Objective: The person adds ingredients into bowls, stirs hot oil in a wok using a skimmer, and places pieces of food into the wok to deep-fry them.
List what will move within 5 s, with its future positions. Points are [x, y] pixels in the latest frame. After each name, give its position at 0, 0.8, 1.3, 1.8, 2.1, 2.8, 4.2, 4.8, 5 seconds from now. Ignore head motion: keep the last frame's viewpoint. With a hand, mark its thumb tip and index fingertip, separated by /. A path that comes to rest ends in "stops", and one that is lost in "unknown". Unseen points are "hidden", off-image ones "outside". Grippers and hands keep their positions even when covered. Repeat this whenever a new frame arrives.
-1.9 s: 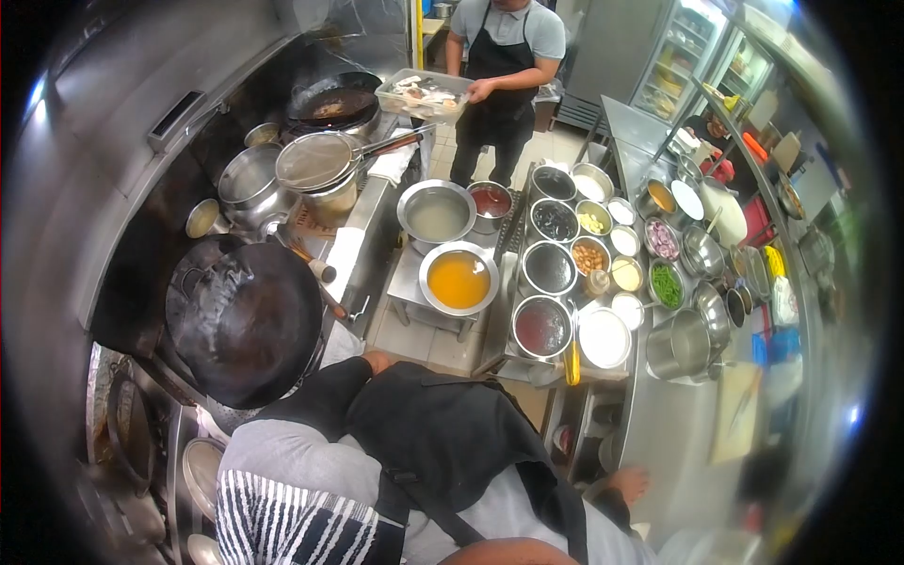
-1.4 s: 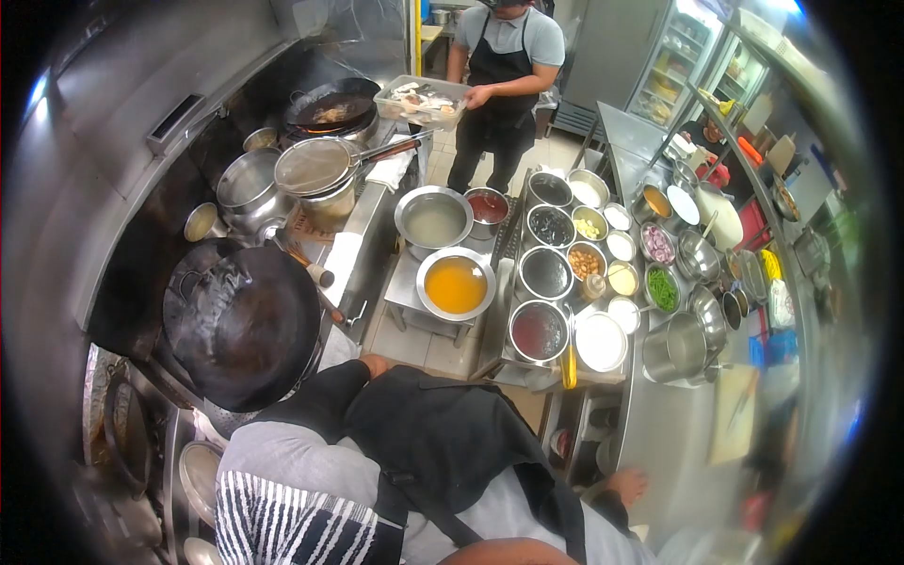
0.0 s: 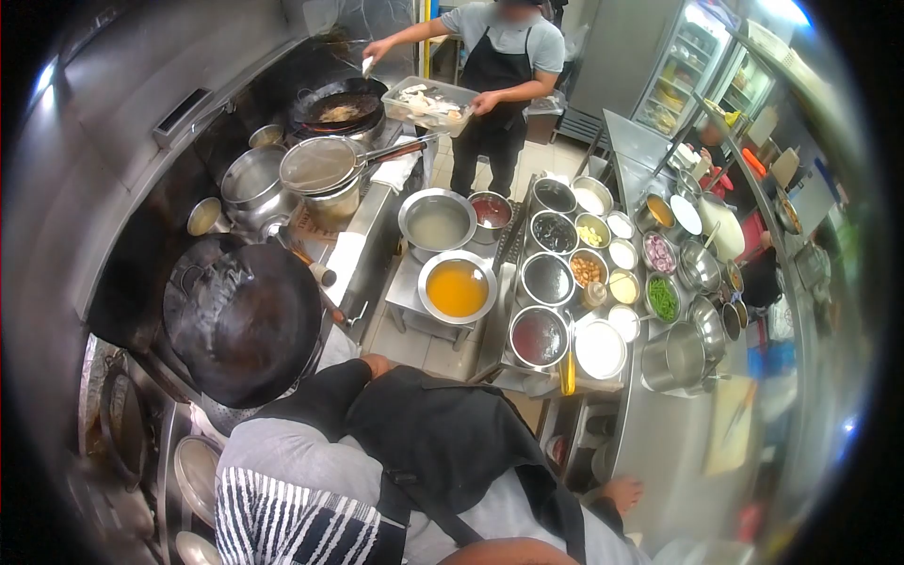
left hand: [389, 385]/[387, 379] [389, 386]/[387, 380] [389, 386]/[388, 380] [389, 385]/[389, 379] [386, 387]/[386, 379] [394, 380]/[388, 377] [447, 422]/[445, 420] [450, 452]/[447, 449] [453, 447]/[451, 444]

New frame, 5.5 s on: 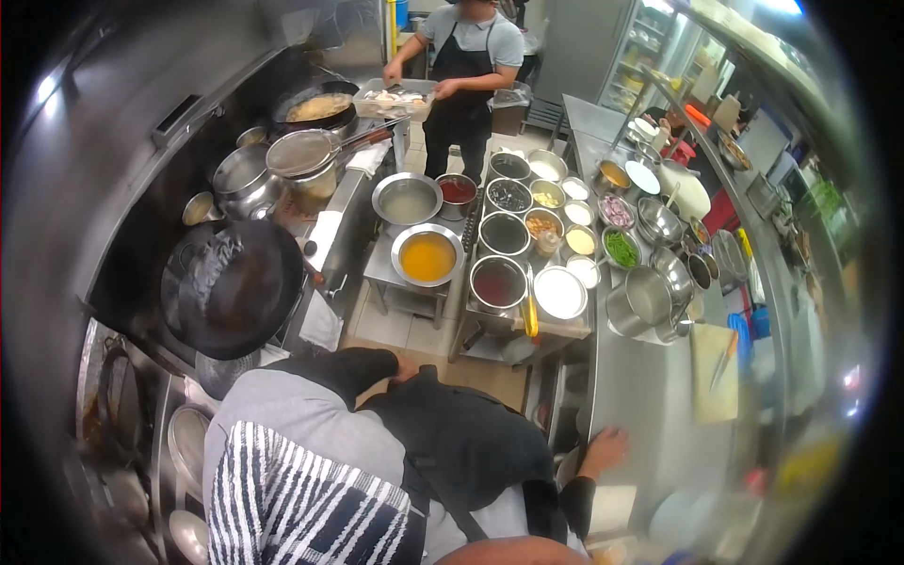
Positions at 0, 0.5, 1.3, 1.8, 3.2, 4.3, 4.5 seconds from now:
left hand: [393, 385]/[391, 384] [399, 388]/[395, 385] [533, 525]/[585, 511] [470, 516]/[522, 490] [436, 371]/[432, 373] [403, 383]/[398, 379] [402, 388]/[404, 382]

